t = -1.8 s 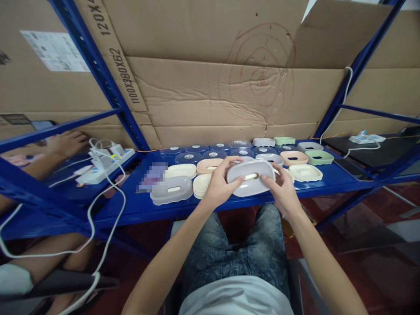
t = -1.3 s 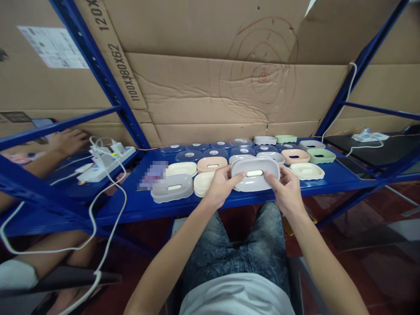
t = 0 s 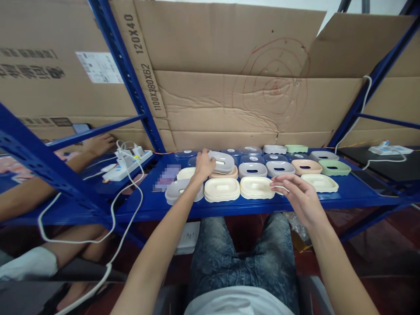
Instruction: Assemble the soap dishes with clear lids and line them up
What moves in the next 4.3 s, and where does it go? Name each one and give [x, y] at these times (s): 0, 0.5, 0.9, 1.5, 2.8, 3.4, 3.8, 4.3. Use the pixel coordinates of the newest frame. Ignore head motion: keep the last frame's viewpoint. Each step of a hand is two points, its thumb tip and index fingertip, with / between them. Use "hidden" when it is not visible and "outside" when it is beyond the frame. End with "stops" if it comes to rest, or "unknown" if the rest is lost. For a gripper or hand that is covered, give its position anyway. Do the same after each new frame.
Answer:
left hand: [213, 158]/[211, 151] [218, 154]/[214, 150] [223, 157]/[219, 153] [217, 162]/[218, 159] [236, 172]/[225, 158] stops
right hand: [283, 179]/[279, 179] [289, 178]/[284, 178] [289, 178]/[282, 179] [283, 181]/[277, 181] [277, 184]/[271, 185] stops

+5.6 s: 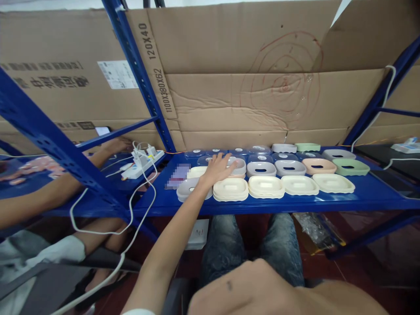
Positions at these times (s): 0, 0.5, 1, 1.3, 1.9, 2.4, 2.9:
cream insert tray: [266, 186] [266, 186] [266, 186] [266, 186] [264, 185] [263, 175] [247, 174]
left hand: [238, 161]/[232, 155] [215, 161]/[216, 157] [186, 187]/[190, 179] [194, 193]/[192, 182] [217, 199]/[218, 184] [251, 199]/[246, 169] [250, 189]/[246, 164]

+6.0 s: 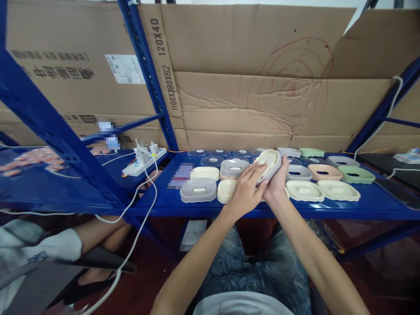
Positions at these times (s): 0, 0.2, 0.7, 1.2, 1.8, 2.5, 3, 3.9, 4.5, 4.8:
gray soap dish with cream insert: [234, 168] [234, 168] [234, 168] [234, 168] [234, 168] [235, 168] [233, 160] [205, 173] [208, 174] [213, 174]
cream insert tray: [266, 164] [265, 154] hidden hidden hidden hidden hidden hidden hidden hidden
gray slotted soap dish: [272, 170] [270, 157] [268, 154] [260, 160] [256, 144] [247, 160] stops
left hand: [266, 181]/[271, 167] [266, 173]/[269, 156] [214, 171]/[219, 169] [194, 177]/[196, 176] [192, 178]/[192, 177] [185, 181]/[187, 179] [188, 174]/[187, 169] [190, 174]/[192, 167] [192, 175]/[195, 169] [197, 175]/[200, 170]
right hand: [286, 153]/[265, 160] [271, 149]/[261, 152] [267, 169]/[270, 152] [255, 178]/[254, 164] [253, 164]/[249, 156] [237, 179]/[233, 160] [235, 177]/[231, 147] [257, 164]/[261, 160] [255, 160]/[256, 148] [255, 157]/[257, 147]

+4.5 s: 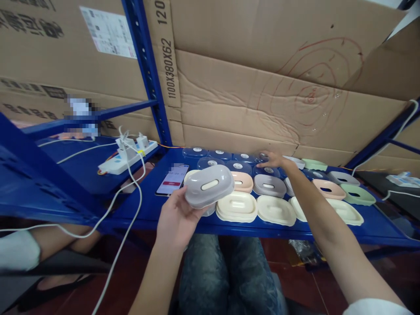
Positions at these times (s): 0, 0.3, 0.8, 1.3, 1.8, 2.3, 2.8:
gray soap dish with cream insert: [209, 186] [215, 187] [220, 186] [224, 192] [222, 196] [232, 197] [236, 200]
clear lid with sticker: [264, 158] [263, 156] [262, 150] [226, 187] [224, 193] [234, 196] [236, 199]
left hand: [190, 187]/[194, 178] [197, 187]/[199, 180] [202, 185]/[207, 174] [213, 189]/[217, 177] [229, 196]/[218, 182] [230, 204]/[221, 185] [231, 206]/[225, 188]
right hand: [257, 167]/[258, 153] [257, 164]/[259, 152] [253, 153]/[256, 142] [219, 211]/[217, 169] [219, 217]/[218, 176] [243, 187]/[240, 174] [245, 191]/[243, 176]

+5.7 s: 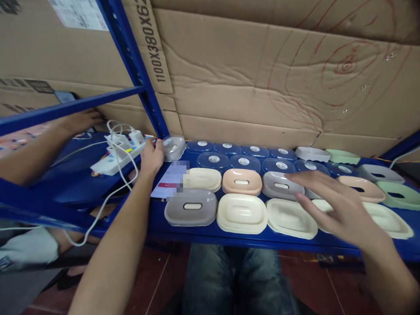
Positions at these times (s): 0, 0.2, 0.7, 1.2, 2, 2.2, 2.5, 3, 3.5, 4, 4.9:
clear lid with sticker: [280, 166] [280, 166] [278, 166] [277, 164] [282, 175] [282, 180] stops
clear lid with sticker: [213, 161] [213, 161] [213, 161] [210, 161] [210, 152] [205, 143] [196, 176] [191, 203] stops
left hand: [159, 142]/[157, 141] [163, 144]/[160, 140] [207, 151]/[207, 146] [225, 165]/[219, 155] [227, 157]/[213, 140] [224, 151]/[208, 130] [214, 185]/[200, 156] [203, 211]/[193, 185] [201, 211]/[192, 185] [204, 210]/[194, 184] [201, 208]/[189, 182]

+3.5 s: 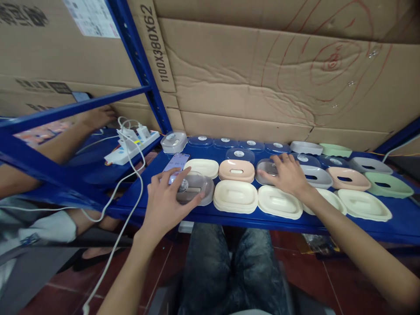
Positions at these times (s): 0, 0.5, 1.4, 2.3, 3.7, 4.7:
left hand: [199, 191]/[191, 170] [202, 191]/[193, 169] [199, 188]/[189, 167] [207, 192]/[198, 171] [212, 199]/[198, 171] [204, 199]/[201, 182]
right hand: [259, 171]/[271, 160] [261, 172]/[273, 161] [259, 170]/[269, 161] [261, 169]/[269, 161] [262, 169]/[268, 160] [251, 161]/[257, 153]

